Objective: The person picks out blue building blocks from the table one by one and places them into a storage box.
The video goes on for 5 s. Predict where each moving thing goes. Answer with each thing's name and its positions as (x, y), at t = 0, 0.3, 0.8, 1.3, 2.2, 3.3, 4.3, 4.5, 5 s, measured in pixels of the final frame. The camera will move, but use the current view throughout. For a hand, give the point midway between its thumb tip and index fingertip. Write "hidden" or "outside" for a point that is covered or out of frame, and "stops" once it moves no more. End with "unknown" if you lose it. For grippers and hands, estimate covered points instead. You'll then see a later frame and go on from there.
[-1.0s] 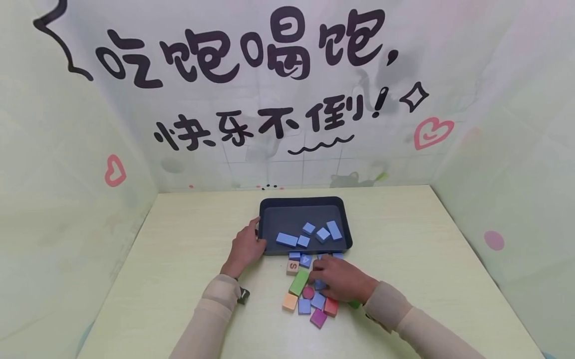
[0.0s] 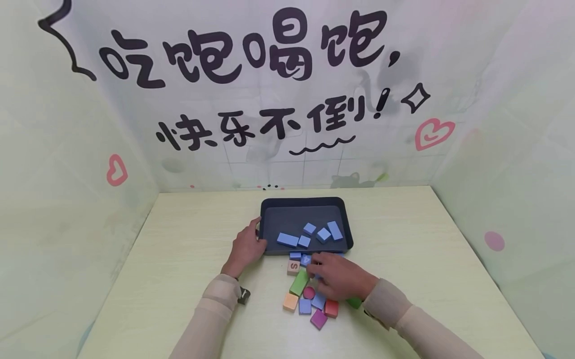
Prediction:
small blue square block: (320, 281) hidden hidden hidden (319, 239) stops
right hand: (305, 280) (304, 273) (304, 250) (304, 241) (306, 241) (306, 242) (299, 255) (296, 274) (294, 309)

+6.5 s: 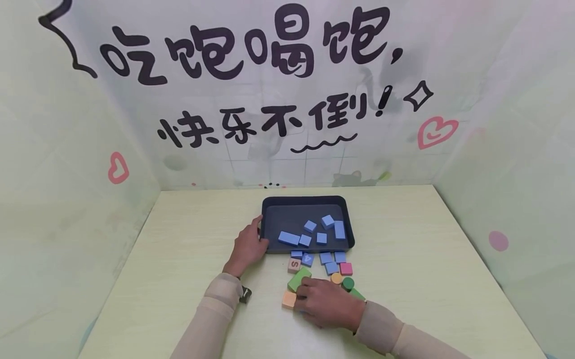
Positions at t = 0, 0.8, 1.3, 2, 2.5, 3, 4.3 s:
right hand: (290, 309) (290, 307) (291, 277) (288, 248) (285, 231) (276, 227) (277, 226)

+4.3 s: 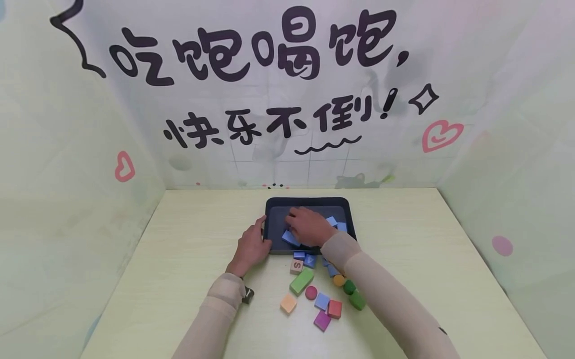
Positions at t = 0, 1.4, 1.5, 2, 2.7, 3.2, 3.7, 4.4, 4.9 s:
small blue square block: (323, 300) hidden hidden (320, 302) hidden hidden hidden hidden (313, 217)
right hand: (280, 227) (306, 297) (306, 298) (306, 298) (303, 298) (301, 283) (301, 255) (302, 228) (303, 219)

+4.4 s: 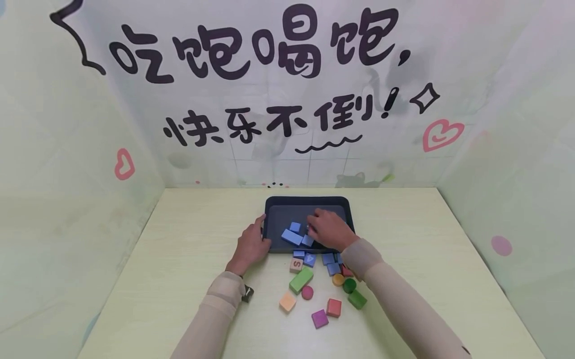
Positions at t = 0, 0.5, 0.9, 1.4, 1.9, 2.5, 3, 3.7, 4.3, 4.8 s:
right hand: (302, 228) (303, 219) (304, 218) (306, 219) (306, 223) (297, 255) (292, 257) stops

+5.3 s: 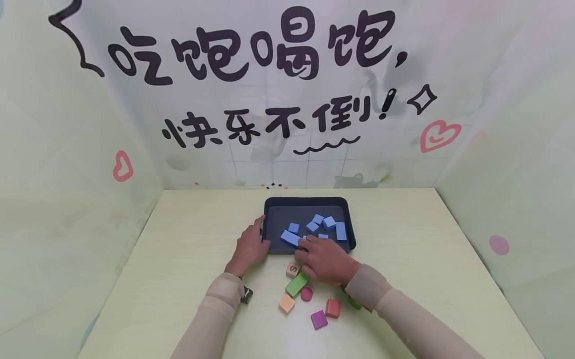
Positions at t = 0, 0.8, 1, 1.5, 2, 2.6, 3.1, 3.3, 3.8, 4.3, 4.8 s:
right hand: (291, 260) (292, 223) (292, 218) (291, 218) (291, 221) (291, 221) (295, 263) (298, 270) (302, 269) (302, 272) (303, 275)

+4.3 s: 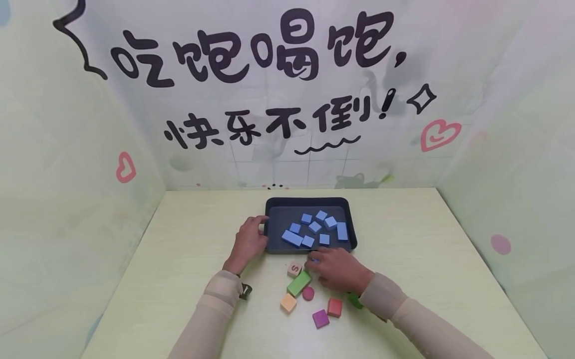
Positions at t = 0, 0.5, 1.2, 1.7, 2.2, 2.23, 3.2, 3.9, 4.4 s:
right hand: (303, 271) (305, 275) (304, 276) (300, 267) (286, 240) (285, 238) (267, 221) stops

